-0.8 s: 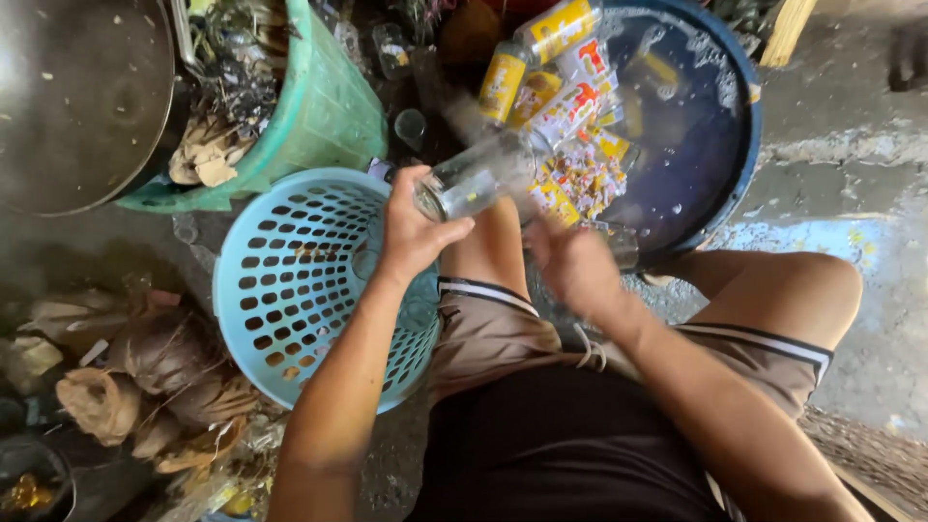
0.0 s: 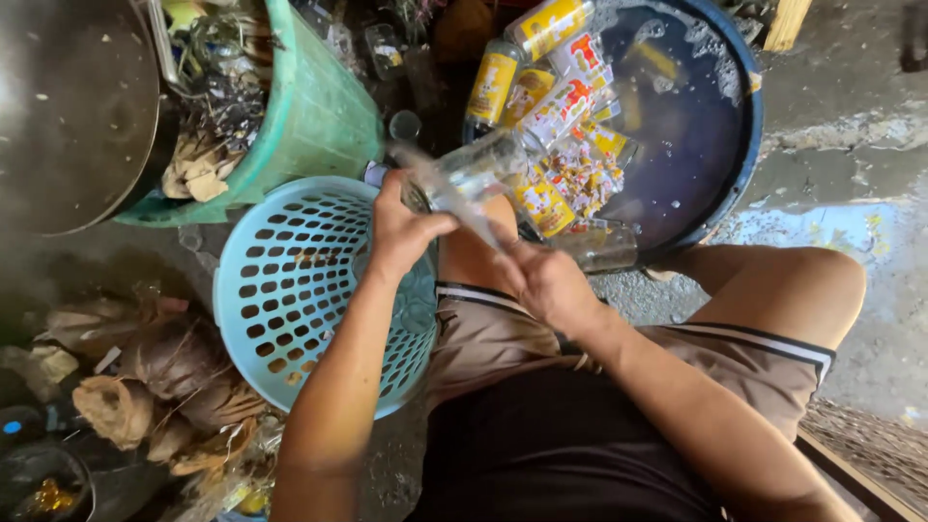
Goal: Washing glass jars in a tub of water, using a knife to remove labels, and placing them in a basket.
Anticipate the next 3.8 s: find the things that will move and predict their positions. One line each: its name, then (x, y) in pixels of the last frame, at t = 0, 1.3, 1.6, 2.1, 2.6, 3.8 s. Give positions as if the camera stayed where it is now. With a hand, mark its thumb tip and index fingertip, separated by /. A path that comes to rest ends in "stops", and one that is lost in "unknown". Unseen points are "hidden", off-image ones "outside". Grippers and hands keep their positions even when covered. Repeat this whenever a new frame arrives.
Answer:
clear glass jar: (467, 171) (666, 110) (654, 109) (610, 94) (458, 187) (464, 207)
large kitchen knife: (464, 210) (660, 216) (663, 164) (659, 147) (528, 195) (442, 237)
left hand: (459, 216)/(429, 183) (635, 129)/(667, 91) (629, 124)/(660, 90) (595, 130)/(578, 76) (423, 177)/(413, 191) (450, 256)/(420, 195)
right hand: (492, 263)/(506, 271) (658, 223)/(642, 228) (661, 187)/(643, 192) (655, 178)/(650, 171) (549, 229)/(554, 264) (489, 275)/(500, 269)

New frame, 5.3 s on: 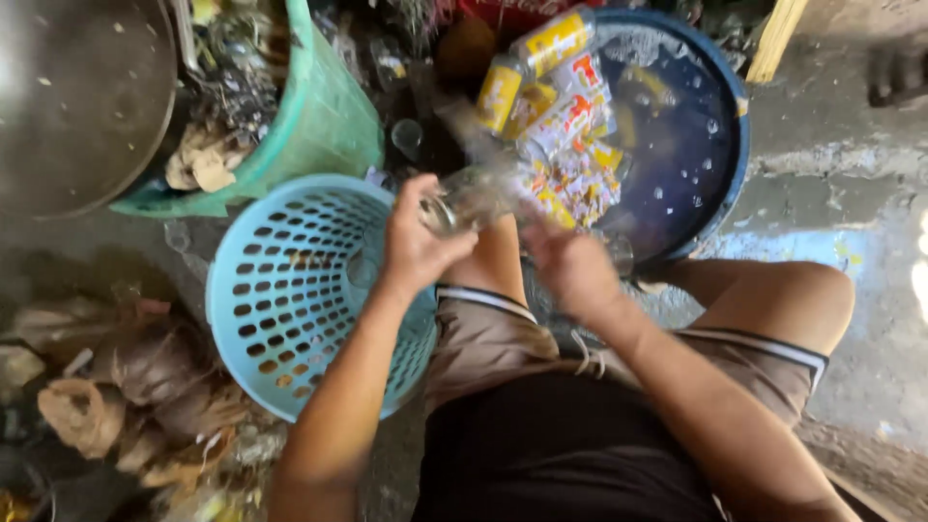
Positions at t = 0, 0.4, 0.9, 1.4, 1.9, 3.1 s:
clear glass jar: (476, 194) (483, 177) (498, 163) (643, 122) (645, 116) (379, 151)
large kitchen knife: (500, 168) (483, 179) (500, 165) (661, 159) (670, 163) (703, 197)
left hand: (471, 235)/(441, 173) (468, 213)/(441, 174) (482, 194)/(455, 165) (622, 145)/(618, 97) (638, 141)/(642, 98) (366, 189)/(319, 197)
right hand: (536, 222)/(531, 190) (509, 258)/(505, 221) (523, 242)/(517, 212) (652, 175)/(644, 172) (668, 188)/(651, 200) (699, 225)/(690, 239)

